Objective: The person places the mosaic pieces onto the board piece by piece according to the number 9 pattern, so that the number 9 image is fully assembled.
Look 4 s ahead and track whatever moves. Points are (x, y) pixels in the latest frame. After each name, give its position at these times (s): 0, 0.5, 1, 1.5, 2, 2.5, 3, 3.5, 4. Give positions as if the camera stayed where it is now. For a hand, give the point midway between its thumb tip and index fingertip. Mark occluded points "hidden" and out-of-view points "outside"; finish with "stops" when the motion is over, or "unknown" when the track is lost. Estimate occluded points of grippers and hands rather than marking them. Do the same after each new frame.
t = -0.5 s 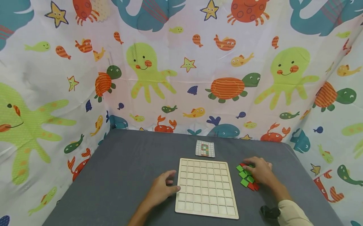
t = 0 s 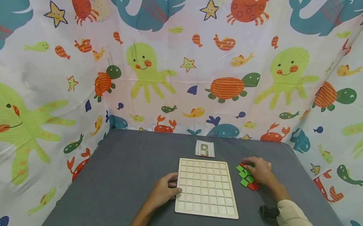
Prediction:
red quarter-circle tile: (242, 164) (243, 164) (240, 163) (233, 162) (225, 164) (219, 166) (211, 167) (206, 168) (202, 167)
right hand: (243, 163) (244, 162) (242, 160) (236, 159) (228, 160) (221, 162) (213, 163) (208, 164) (204, 161)

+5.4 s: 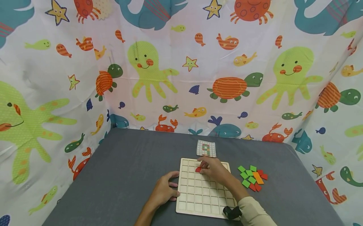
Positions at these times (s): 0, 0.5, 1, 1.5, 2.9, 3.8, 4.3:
right hand: (199, 165) (198, 167) (199, 166) (204, 163) (230, 159) (240, 162) (241, 164)

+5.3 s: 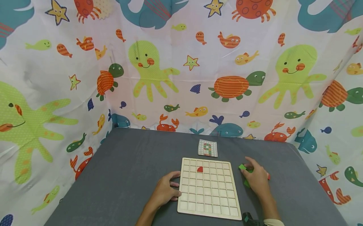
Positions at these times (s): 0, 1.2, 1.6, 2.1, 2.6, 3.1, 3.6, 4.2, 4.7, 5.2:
green square tile: (242, 168) (223, 165) (217, 167) (212, 169) (211, 170) (209, 170) (208, 170) stops
right hand: (244, 162) (225, 160) (219, 163) (214, 164) (212, 165) (211, 165) (209, 164) (208, 164) (209, 165) (215, 161)

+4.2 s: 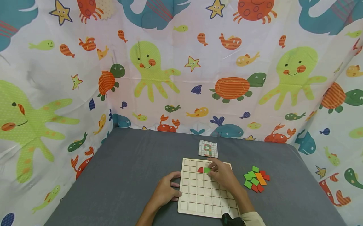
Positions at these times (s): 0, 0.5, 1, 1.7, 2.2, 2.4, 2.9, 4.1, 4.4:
right hand: (208, 165) (210, 165) (216, 162) (230, 158) (244, 159) (249, 160) (261, 165) (270, 174) (269, 174)

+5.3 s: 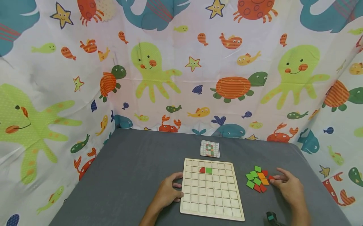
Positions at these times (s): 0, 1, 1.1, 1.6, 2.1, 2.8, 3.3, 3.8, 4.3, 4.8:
red quarter-circle tile: (271, 178) (252, 166) (249, 165) (237, 164) (229, 165) (220, 168) (218, 171) stops
right hand: (273, 173) (255, 160) (251, 159) (240, 158) (232, 158) (223, 161) (220, 164) stops

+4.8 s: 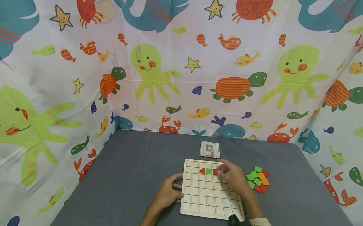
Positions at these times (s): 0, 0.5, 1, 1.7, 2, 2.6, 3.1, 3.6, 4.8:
green square tile: (250, 177) (250, 177) (250, 177) (250, 177) (250, 177) (249, 176) (249, 175) (244, 173) (223, 171)
right hand: (219, 166) (226, 163) (235, 163) (247, 166) (250, 168) (249, 170) (250, 171) (245, 168) (225, 165)

